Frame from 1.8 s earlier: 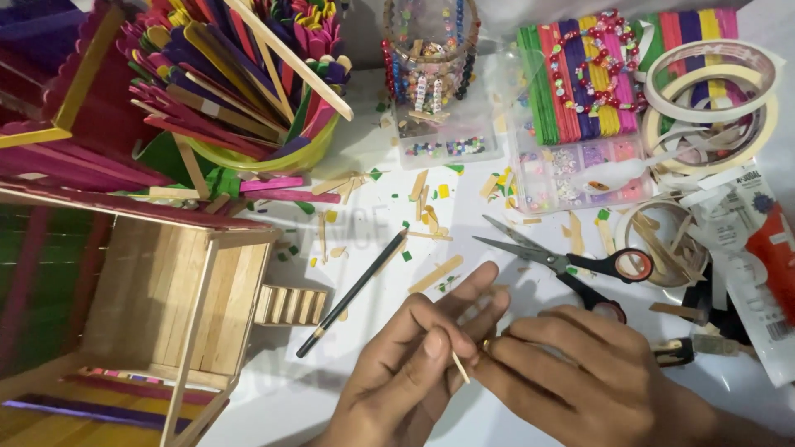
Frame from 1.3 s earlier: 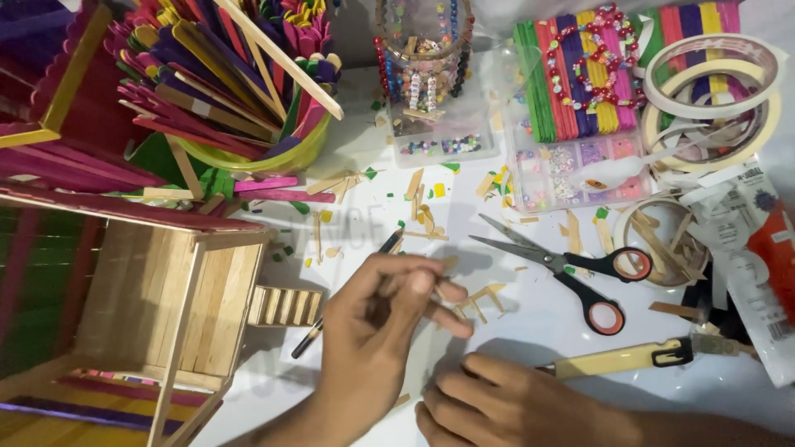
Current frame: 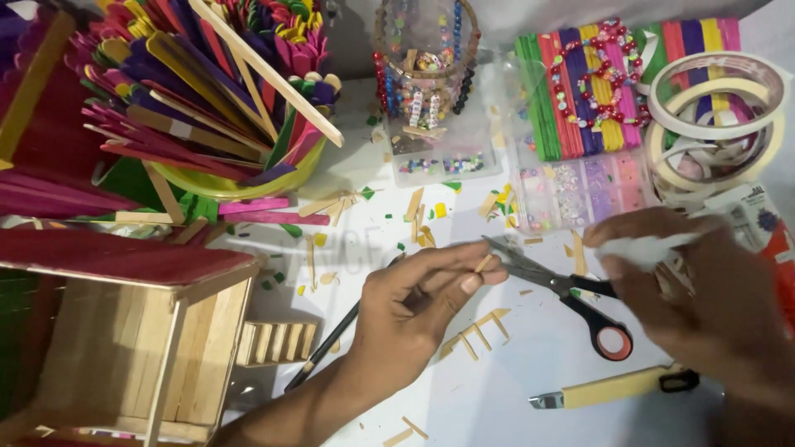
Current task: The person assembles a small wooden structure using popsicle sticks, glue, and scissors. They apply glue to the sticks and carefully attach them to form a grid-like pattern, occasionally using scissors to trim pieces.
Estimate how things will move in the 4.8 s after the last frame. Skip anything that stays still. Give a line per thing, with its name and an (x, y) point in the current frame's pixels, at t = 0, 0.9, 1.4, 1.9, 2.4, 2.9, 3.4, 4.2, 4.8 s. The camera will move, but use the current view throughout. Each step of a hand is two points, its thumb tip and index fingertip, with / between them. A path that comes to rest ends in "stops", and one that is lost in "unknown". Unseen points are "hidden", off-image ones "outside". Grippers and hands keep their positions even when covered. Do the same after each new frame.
white glue bottle: (640, 250) (632, 248) (602, 274) (661, 258) (675, 262) (726, 288) (623, 191) (644, 223) (617, 227)
short wooden stick piece: (483, 263) (459, 241) (453, 252) (469, 255) (472, 256) (468, 249) (471, 262) (479, 265) (475, 267)
left hand: (475, 283)/(484, 250) (450, 264)/(449, 229) (449, 267)/(443, 248) (459, 267)/(459, 254) (442, 255)/(462, 254) (446, 251)/(462, 237) (443, 254)/(461, 255) (459, 268)/(456, 260) (456, 271)/(444, 266)
right hand: (601, 252)/(598, 240) (599, 255)/(590, 254) (583, 286)/(593, 257) (632, 270)/(636, 249) (642, 279)/(639, 244) (743, 353)/(724, 340) (663, 224)/(625, 222) (664, 236)/(632, 235) (647, 251)/(611, 258)

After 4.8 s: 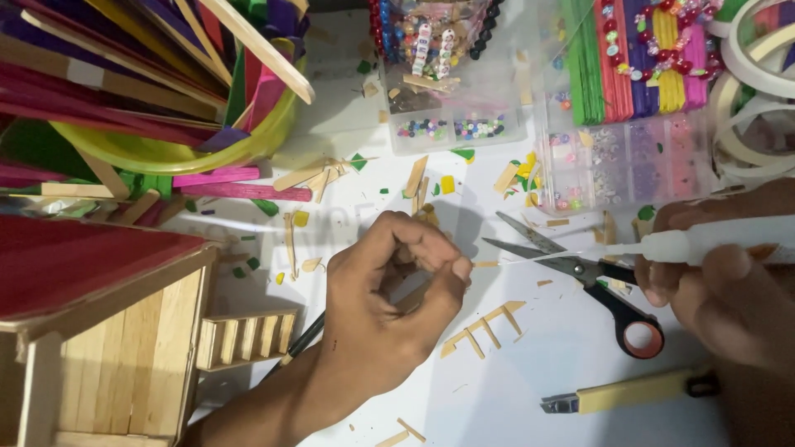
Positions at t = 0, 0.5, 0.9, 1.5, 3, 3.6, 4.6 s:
white glue bottle: (727, 241) (721, 284) (726, 300) (730, 321) stops
short wooden stick piece: (486, 263) (486, 268) (492, 271) (494, 274) stops
left hand: (462, 266)/(447, 261) (463, 269)/(452, 265) (468, 271)/(457, 264) (470, 273)/(457, 267) stops
right hand: (722, 253)/(659, 253) (674, 289)/(693, 301) (749, 250)/(757, 270) (707, 315)/(681, 304) (696, 304)/(678, 308) (719, 315)/(683, 312) (718, 319)/(685, 323)

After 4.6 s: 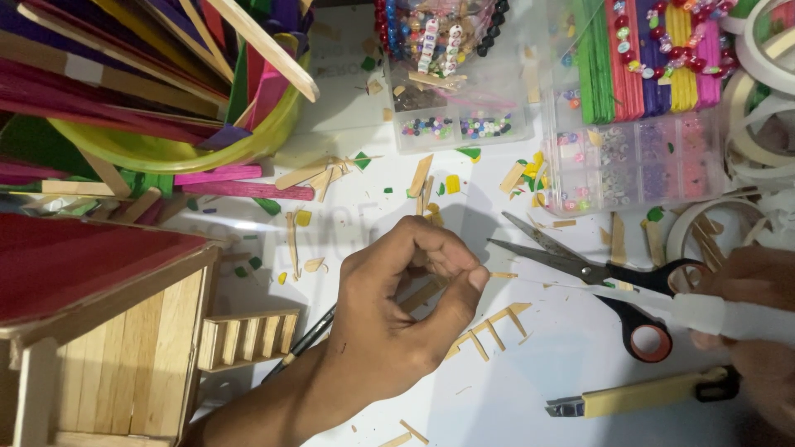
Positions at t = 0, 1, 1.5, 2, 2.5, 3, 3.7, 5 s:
white glue bottle: (739, 319) (767, 228) (688, 156) stops
comb-shaped wooden railing: (491, 327) (491, 327) (491, 327) (491, 327) (489, 333) (541, 317) (569, 287) (570, 271)
left hand: (478, 275)/(468, 269) (477, 277)/(465, 271) (480, 274)/(468, 270) (478, 273)/(467, 269) (478, 271)/(462, 269) (469, 266)/(453, 264) stops
right hand: (728, 319)/(694, 323) (702, 290)/(720, 273) (666, 172)/(736, 128) (700, 331)/(681, 280) (515, 319)/(523, 324) (586, 324)/(589, 320) (604, 305)/(628, 307) (580, 299)/(574, 277)

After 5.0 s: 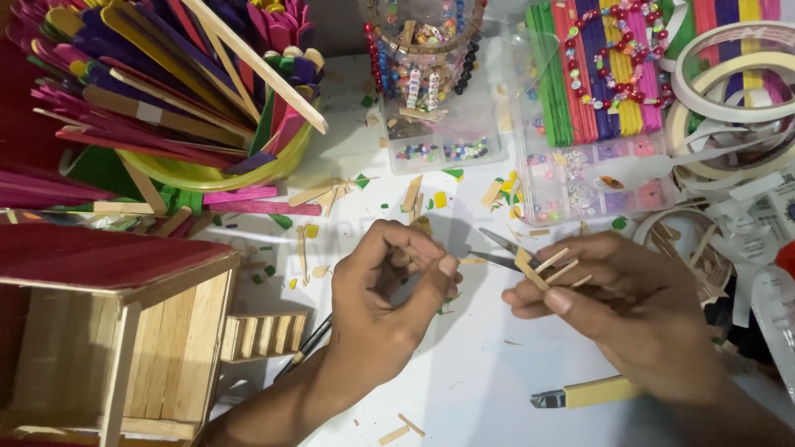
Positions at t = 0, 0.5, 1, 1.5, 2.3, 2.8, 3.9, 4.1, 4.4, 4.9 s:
comb-shaped wooden railing: (544, 272) (543, 302) (559, 284) (556, 299) (523, 280) (521, 278) (515, 274) (509, 280) (514, 276) (508, 281)
short wooden stick piece: (472, 261) (478, 267) (491, 276) (483, 266) (472, 262) (495, 279) (488, 283) (488, 287) (487, 280) (487, 271)
left hand: (450, 262)/(433, 261) (458, 267)/(442, 265) (470, 276)/(460, 267) (463, 268)/(451, 261) (447, 267)/(447, 252) (468, 278)/(469, 271) (463, 295)/(455, 291) (464, 295)/(450, 297) (467, 292)/(432, 301) (461, 281)/(408, 288)
right hand: (551, 294)/(545, 276) (556, 320)/(546, 307) (589, 310)/(601, 298) (586, 318)/(589, 298) (546, 310)/(543, 287) (558, 299)/(551, 285) (543, 293)/(545, 282) (538, 297)/(537, 290) (534, 301)/(542, 285) (521, 315)/(536, 289)

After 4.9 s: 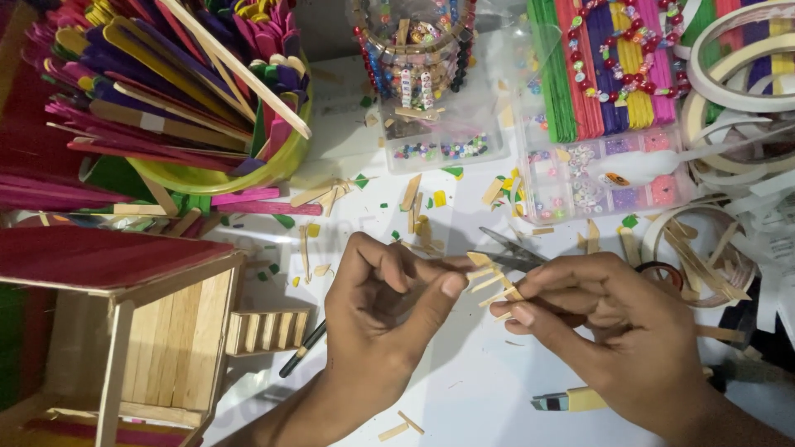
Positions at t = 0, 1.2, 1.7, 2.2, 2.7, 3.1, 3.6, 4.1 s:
comb-shaped wooden railing: (499, 283) (496, 284) (494, 287) (495, 297) (517, 334) (528, 337) (522, 342) (521, 348)
short wooden stick piece: (478, 273) (476, 269) (474, 271) (481, 285) (507, 317) stops
left hand: (453, 283)/(399, 289) (451, 281)/(399, 293) (453, 280)/(404, 295) (464, 293)/(409, 310) (493, 328)/(438, 344) (492, 320)/(448, 313) (485, 306)/(498, 302) (505, 327)/(499, 318)
right hand: (520, 317)/(535, 291) (517, 320)/(526, 292) (510, 327)/(512, 277) (505, 338)/(498, 275) (527, 315)/(523, 312) (543, 309)/(535, 315) (530, 312)/(525, 318) (525, 325)/(518, 327)

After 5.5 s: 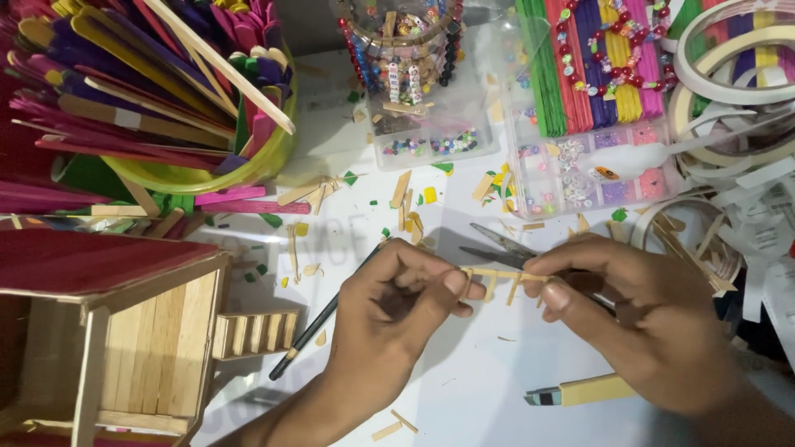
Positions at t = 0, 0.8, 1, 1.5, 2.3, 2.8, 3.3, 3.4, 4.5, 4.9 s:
comb-shaped wooden railing: (503, 281) (475, 285) (478, 300) (485, 286) (490, 288) stops
long pointed wooden strip: hidden (684, 255) (684, 255) (692, 248) (698, 242) (612, 276) (505, 318) (501, 274) (491, 278) (498, 272)
left hand: (459, 279)/(454, 283) (439, 288)/(437, 289) (438, 302)/(432, 296) (440, 306)/(441, 283) (436, 303)/(442, 281) (434, 294)/(449, 278) (435, 290)/(452, 271) (433, 288)/(448, 267) (453, 311)/(453, 274) (449, 317)/(447, 265)
right hand: (552, 290)/(535, 271) outside (745, 290)/(743, 267) (742, 288)/(742, 292) (770, 289)/(762, 275) (703, 340)/(700, 329) (559, 312)/(550, 302) (577, 295)/(550, 279) (542, 273)/(544, 264) (554, 265)/(553, 254)

